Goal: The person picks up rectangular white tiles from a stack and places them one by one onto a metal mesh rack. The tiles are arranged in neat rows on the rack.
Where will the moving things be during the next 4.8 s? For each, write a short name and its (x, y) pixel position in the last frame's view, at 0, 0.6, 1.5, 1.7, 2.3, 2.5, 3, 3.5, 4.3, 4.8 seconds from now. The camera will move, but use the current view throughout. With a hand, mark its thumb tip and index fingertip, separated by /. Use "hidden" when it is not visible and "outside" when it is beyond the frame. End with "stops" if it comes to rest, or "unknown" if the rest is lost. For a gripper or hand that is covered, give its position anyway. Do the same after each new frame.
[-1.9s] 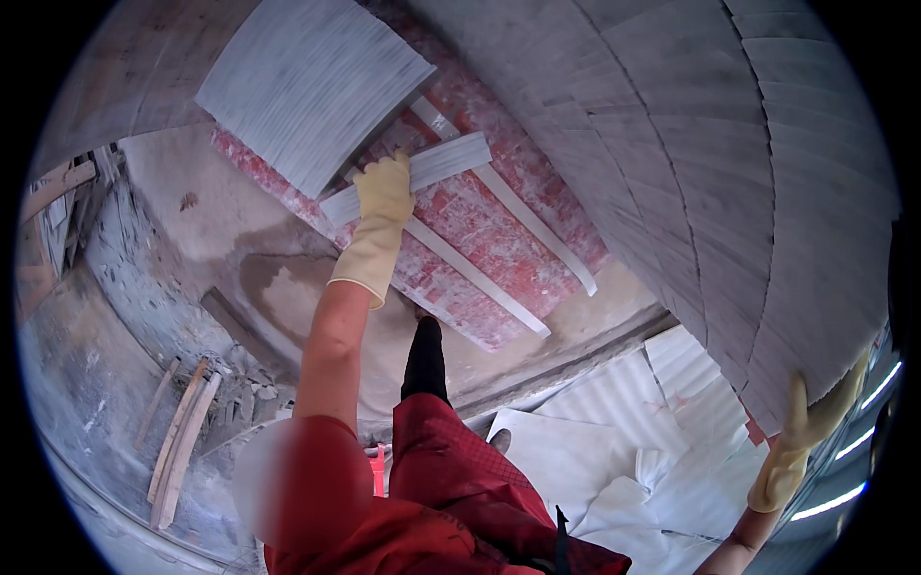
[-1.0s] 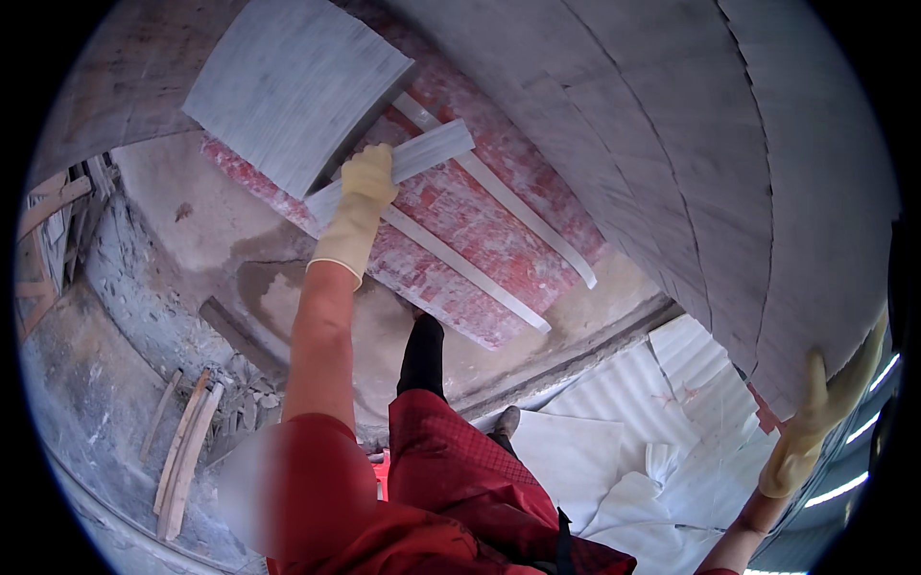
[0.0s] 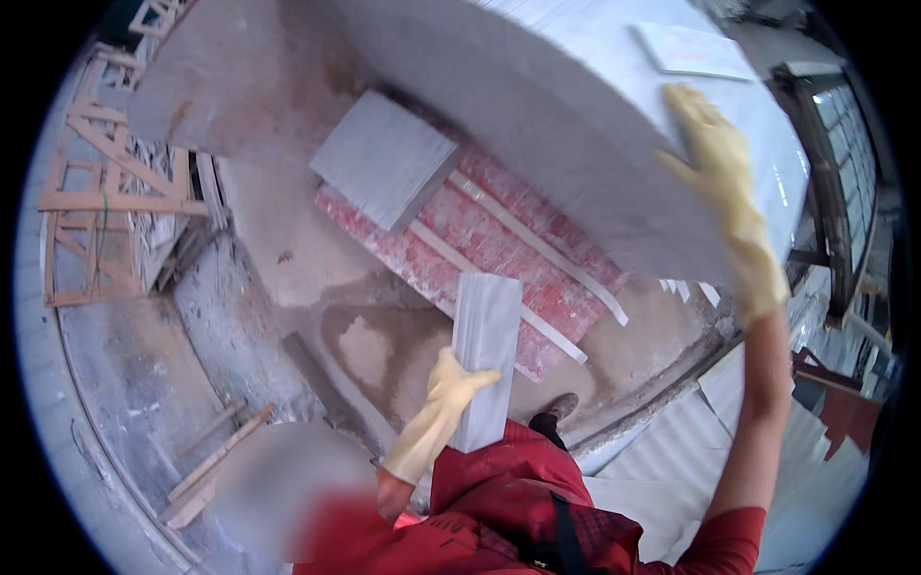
stack of white marble tiles: (485, 356) (634, 465) (792, 380) (808, 345) (838, 230) (845, 212) (840, 201) (827, 197) (806, 196) (796, 194)
left hand: (494, 375)/(458, 355) (640, 488)/(615, 453) (770, 389)/(758, 369) (789, 366)/(769, 355) (835, 236)/(823, 239) (846, 216)/(837, 218) (833, 191)/(830, 205) (814, 192)/(810, 198) (801, 215)/(797, 210) (794, 205)/(790, 212)
right hand: (674, 144)/(673, 89) (680, 450)/(632, 432) (808, 398)/(800, 358) (821, 355)/(811, 323) (848, 234)/(835, 216) (852, 213)/(837, 199) (850, 203)/(835, 199) (830, 216)/(820, 229) (828, 223)/(817, 227) (835, 220)/(822, 224)

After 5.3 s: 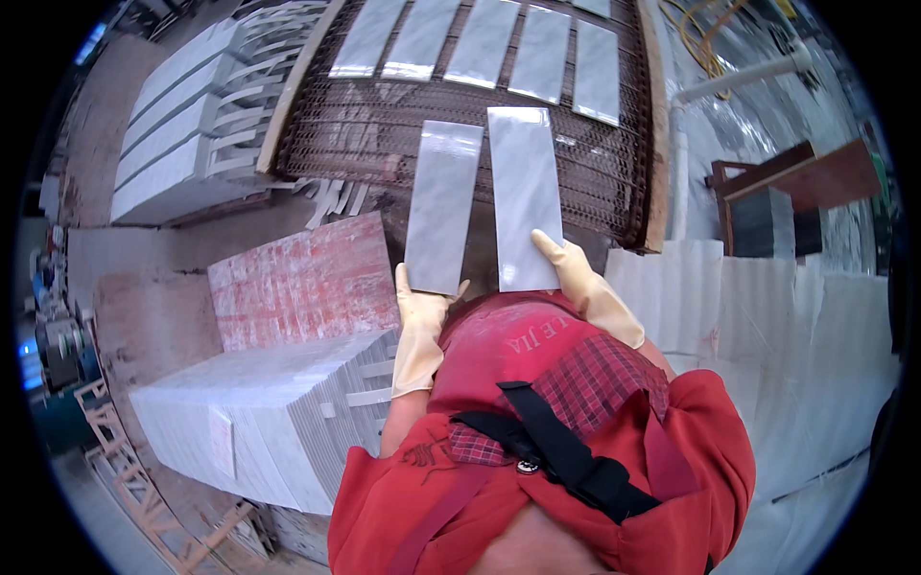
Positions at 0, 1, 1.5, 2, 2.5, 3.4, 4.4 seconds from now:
white marble tile: (525, 197) (586, 211) (586, 208) (590, 182) stops
white marble tile: hidden hidden hidden hidden hidden (457, 187) (500, 159)
left hand: (401, 266)/(424, 250) (395, 257)/(416, 246) (394, 254)/(417, 242) (397, 256)/(421, 242) (406, 255)/(425, 240) (446, 254)/(438, 240) (435, 252)/(425, 242)
right hand: (535, 233)/(524, 243) (590, 247)/(575, 256) (594, 248)/(578, 254) (627, 243)/(618, 246) (485, 235)/(480, 240) (469, 216)/(471, 223) (528, 183)/(526, 194)

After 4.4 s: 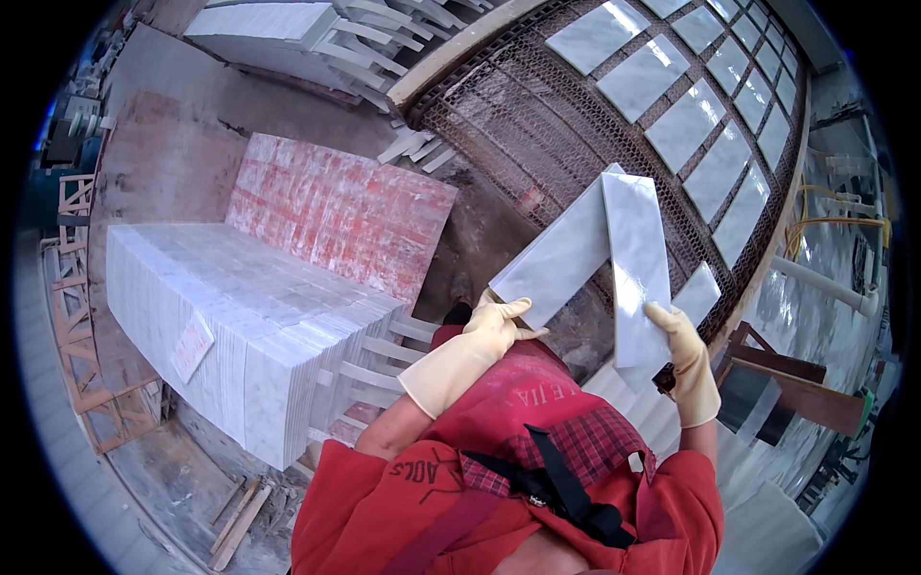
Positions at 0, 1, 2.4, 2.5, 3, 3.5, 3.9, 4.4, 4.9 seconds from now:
stack of white marble tiles: (558, 250) (590, 235) (541, 228) (552, 225) (572, 222) (566, 214) (571, 213) (576, 213) (581, 215)
white marble tile: (639, 267) (483, 135) (527, 121) stops
white marble tile: hidden hidden (616, 261) (629, 271) (663, 288) (671, 269) stops
left hand: (525, 299)/(515, 277) (519, 284)/(522, 277) (527, 271)/(533, 269) (529, 270)/(528, 262) (534, 273)/(532, 262) (520, 266)/(527, 258) (522, 266)/(532, 259) (510, 246)/(539, 248) (521, 248)/(538, 245)
right hand: (647, 306)/(633, 306) (466, 167)/(455, 168) (593, 286)/(574, 286) (615, 289)/(589, 292) (642, 302)/(615, 302) (652, 348)/(640, 344) (645, 349)/(616, 343) (635, 355)/(607, 351) (629, 333)/(609, 322)

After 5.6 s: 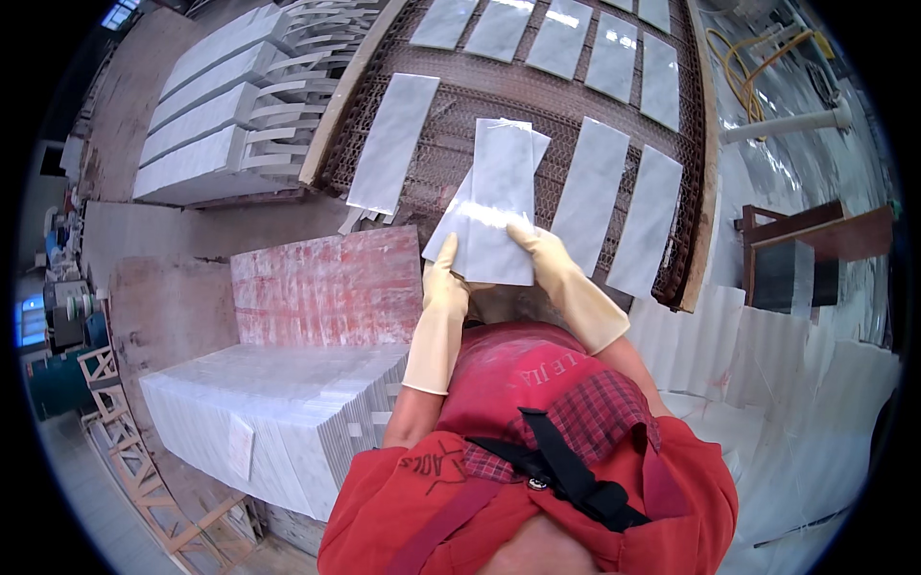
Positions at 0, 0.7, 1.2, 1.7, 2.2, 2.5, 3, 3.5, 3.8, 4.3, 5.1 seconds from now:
stack of white marble tiles: (455, 226) (453, 258) (469, 289) (477, 293) (487, 272) (445, 300) (388, 303) (354, 345) (362, 341) (374, 351) (367, 384)
white marble tile: (501, 201) (501, 171) (456, 140) (458, 135) stops
white marble tile: hidden hidden hidden hidden hidden (496, 270) (527, 192) (527, 143) (528, 148) (523, 140) (523, 140)
left hand: (450, 235)/(455, 230) (436, 265)/(431, 255) (436, 323)/(436, 312) (439, 322)/(453, 313) (426, 321)/(452, 307) (437, 318)/(450, 304) (346, 370)/(349, 343) (341, 396)/(330, 381) (348, 391)/(337, 378) (355, 396)/(350, 385) (360, 427)/(357, 421)
right hand: (511, 225)/(502, 232) (515, 188)/(507, 191) (452, 166)/(451, 166) (486, 192)/(479, 201) (496, 290)/(492, 307) (502, 280)/(493, 284) (537, 194)/(528, 193) (529, 145)/(526, 146) (536, 152)/(532, 155) (520, 133)/(530, 111) (441, 118)/(447, 98)

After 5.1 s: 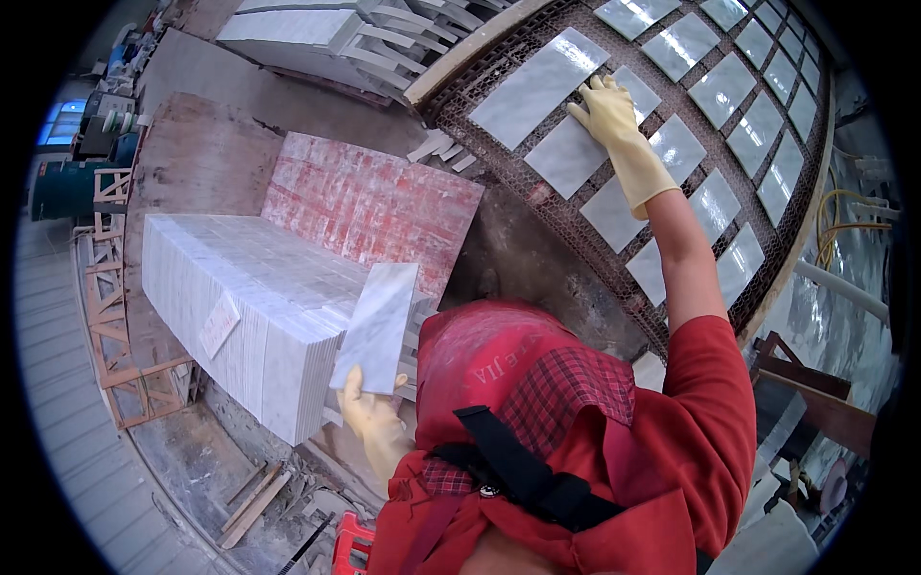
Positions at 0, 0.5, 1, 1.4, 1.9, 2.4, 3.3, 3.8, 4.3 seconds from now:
stack of white marble tiles: (377, 326) (386, 315) (427, 278) (446, 252) (450, 246) (451, 243) (465, 223) (472, 214) (481, 210)
white marble tile: (590, 132) (591, 130) (610, 109) stops
left hand: (352, 367)/(350, 356) (361, 356)/(357, 343) (381, 334)/(377, 311) (391, 303)/(391, 277) (398, 279)/(402, 258) (401, 265)/(426, 256) (437, 225)/(452, 217) (430, 230)/(449, 222) (429, 236)/(450, 227)
right hand: (572, 105)/(586, 89) (574, 106)/(586, 86) (549, 180)/(561, 151) (550, 186)/(559, 156) (554, 186)/(562, 157) (559, 178)/(564, 150) (589, 159)/(588, 132) stops

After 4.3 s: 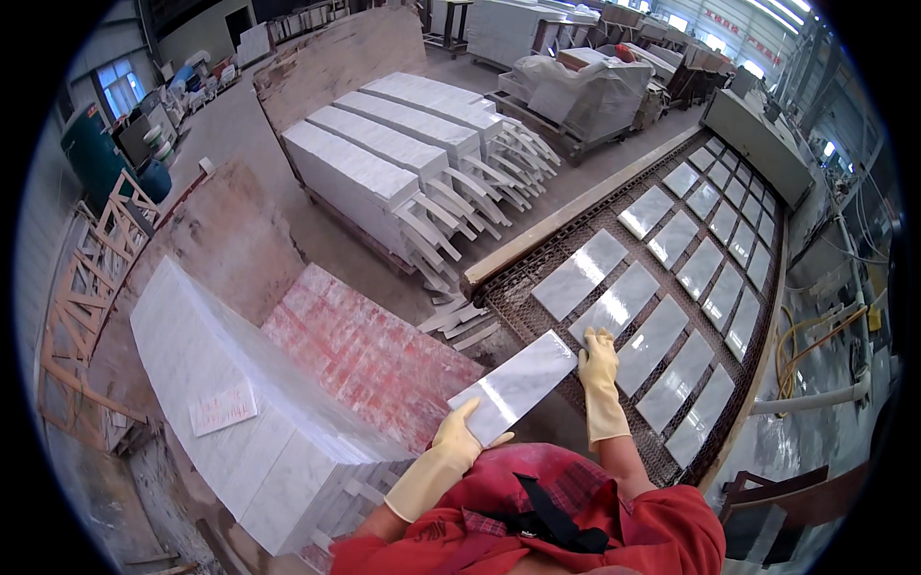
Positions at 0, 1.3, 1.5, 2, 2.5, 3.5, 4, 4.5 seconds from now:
stack of white marble tiles: (514, 387) (515, 391) (517, 389) (521, 386) (524, 386) (505, 386) (493, 362) (489, 355)
right hand: (585, 352)/(590, 331) (570, 368)/(574, 347) (566, 380)/(567, 362) (561, 393)/(552, 409) (546, 385)/(522, 385) (513, 383)/(497, 378) (499, 361)/(485, 359) (492, 359)/(481, 355)

